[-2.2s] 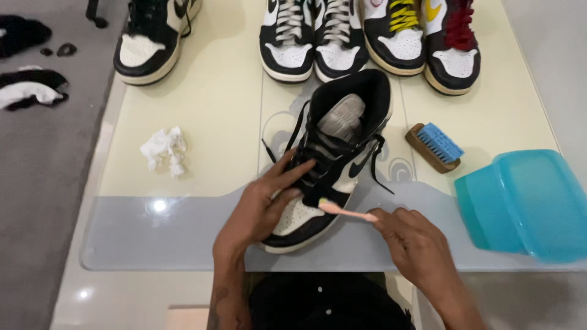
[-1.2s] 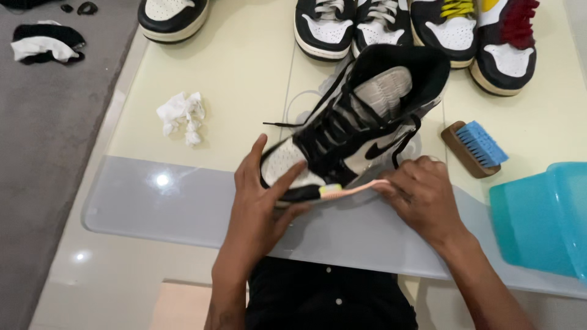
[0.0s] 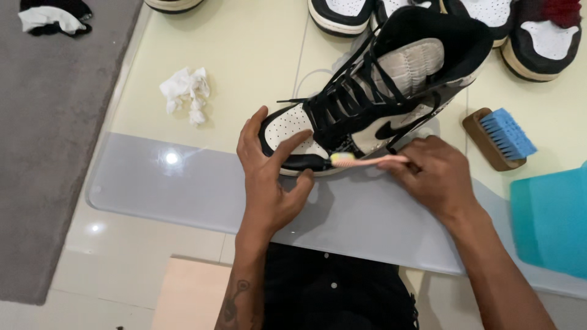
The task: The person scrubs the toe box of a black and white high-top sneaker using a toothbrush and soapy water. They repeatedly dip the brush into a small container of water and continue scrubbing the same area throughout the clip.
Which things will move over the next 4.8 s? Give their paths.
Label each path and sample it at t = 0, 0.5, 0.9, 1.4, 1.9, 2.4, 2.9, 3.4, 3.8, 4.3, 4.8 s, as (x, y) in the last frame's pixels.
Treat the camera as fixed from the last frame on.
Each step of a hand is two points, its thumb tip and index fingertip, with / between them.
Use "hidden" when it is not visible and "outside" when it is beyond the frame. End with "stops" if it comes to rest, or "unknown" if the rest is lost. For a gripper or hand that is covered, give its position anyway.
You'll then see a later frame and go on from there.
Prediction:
pink toothbrush: (370, 161) (383, 146) (374, 149) (365, 169) (378, 161) (389, 149) (377, 143) (372, 151) (366, 151) (368, 156) (380, 153)
left hand: (303, 172)/(311, 137) (306, 171)/(314, 136) (305, 171)/(315, 136) (306, 172)/(314, 138) (305, 172)/(313, 138) (306, 171)/(314, 137) (309, 173)/(316, 136) (310, 177)/(317, 142) (311, 176)/(316, 141) (310, 172)/(317, 139) (320, 176)/(321, 143)
right hand: (378, 165)/(392, 163) (396, 151)/(410, 159) (388, 156)/(404, 166) (379, 172)/(402, 174) (394, 161)/(409, 169) (405, 149)/(428, 169) (393, 143)/(410, 159) (384, 152)/(405, 168) (379, 152)/(396, 162) (379, 157)/(411, 175) (396, 153)/(416, 173)

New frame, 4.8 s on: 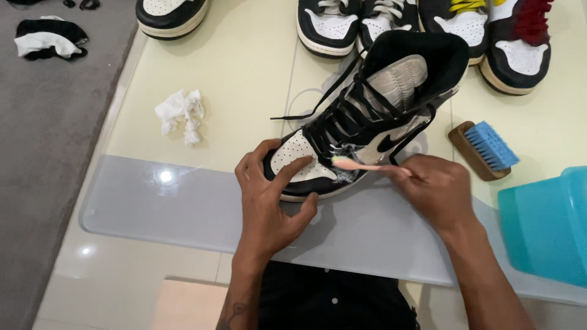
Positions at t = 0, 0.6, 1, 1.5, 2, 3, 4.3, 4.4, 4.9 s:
pink toothbrush: (370, 168) (380, 159) (377, 161) (349, 158) (352, 175) (371, 167) (386, 168) (395, 159) (388, 164)
left hand: (312, 193)/(312, 161) (309, 192)/(310, 160) (308, 191)/(302, 155) stops
right hand: (385, 168)/(405, 186) (394, 159)/(413, 177) (389, 162)/(411, 176) (361, 158)/(396, 176) (365, 175)/(391, 184) (384, 168)/(402, 180) (397, 168)/(409, 173) (406, 158)/(421, 166) (393, 163)/(400, 159)

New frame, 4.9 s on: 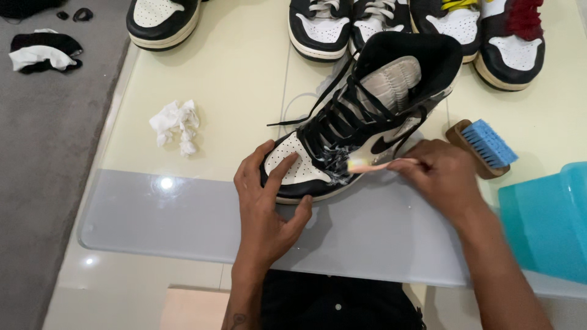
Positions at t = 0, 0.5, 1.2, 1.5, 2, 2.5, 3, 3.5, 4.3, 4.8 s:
pink toothbrush: (385, 166) (370, 174) (395, 164) (393, 169) (393, 167) (377, 175) (369, 178) (370, 179) (394, 166) (372, 175)
right hand: (390, 165)/(397, 161) (380, 169)/(391, 169) (401, 159)/(406, 161) (396, 168)/(413, 166) (399, 166)/(417, 163) (378, 173)/(398, 173) (369, 175)/(393, 178) (370, 175)/(390, 176) (399, 166)/(415, 164) (374, 172)/(394, 174)

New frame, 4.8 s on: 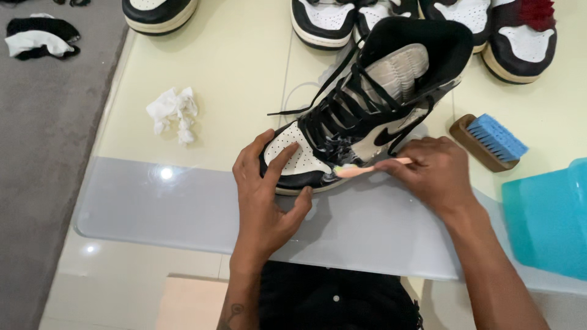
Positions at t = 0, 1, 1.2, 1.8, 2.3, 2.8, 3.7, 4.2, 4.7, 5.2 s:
pink toothbrush: (373, 168) (353, 177) (359, 179) (356, 179) (345, 182) (339, 194) (347, 188) (353, 189) (362, 188) (366, 180)
left hand: (306, 187)/(298, 148) (281, 198)/(286, 148) (284, 194)/(286, 152) stops
right hand: (376, 164)/(396, 167) (351, 180)/(373, 180) (362, 183)/(383, 180) (358, 182)/(376, 177) (348, 186)/(378, 196) (343, 197)/(368, 198) (354, 188)/(374, 197) (357, 191)/(380, 189) (367, 192)/(384, 182) (374, 179)/(382, 181)

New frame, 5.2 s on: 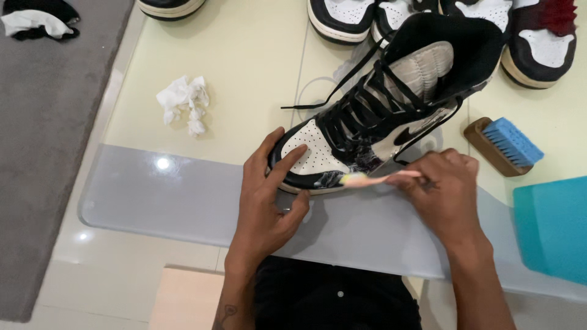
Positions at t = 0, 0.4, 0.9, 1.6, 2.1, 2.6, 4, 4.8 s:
black and white high-top sneaker with black laces: (380, 109) (380, 108) (381, 106) (380, 106) (380, 104) (379, 106) (380, 106) (406, 118)
pink toothbrush: (381, 179) (366, 185) (375, 181) (363, 189) (358, 198) (369, 195) (362, 192) (394, 225)
left hand: (303, 189)/(304, 149) (302, 188)/(306, 148) (297, 189)/(305, 152) (296, 187)/(305, 151) (296, 187)/(305, 151) (295, 187)/(304, 151) (296, 188)/(305, 152) (338, 208)/(336, 180)
right hand: (389, 179)/(397, 181) (373, 185)/(393, 185) (384, 182)/(401, 182) (372, 192)/(392, 194) (367, 202)/(384, 204) (381, 196)/(392, 200) (367, 202)/(389, 226) (403, 240)/(396, 241)

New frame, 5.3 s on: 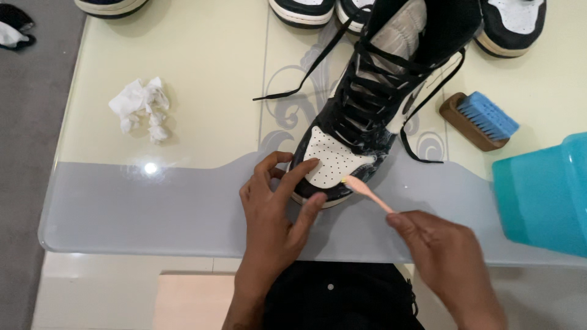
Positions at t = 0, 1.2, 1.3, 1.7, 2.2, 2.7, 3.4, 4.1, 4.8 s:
pink toothbrush: (380, 203) (377, 200) (363, 212) (367, 211) (360, 214) (357, 215) (393, 197) (388, 194) (367, 181)
right hand: (392, 221)/(388, 221) (386, 219)/(381, 218) (373, 229)/(370, 234) (376, 226)/(371, 231) (369, 230)/(365, 236) (364, 233)/(360, 240) (409, 227)/(394, 222) (400, 223)/(389, 216) (376, 198)/(375, 204)

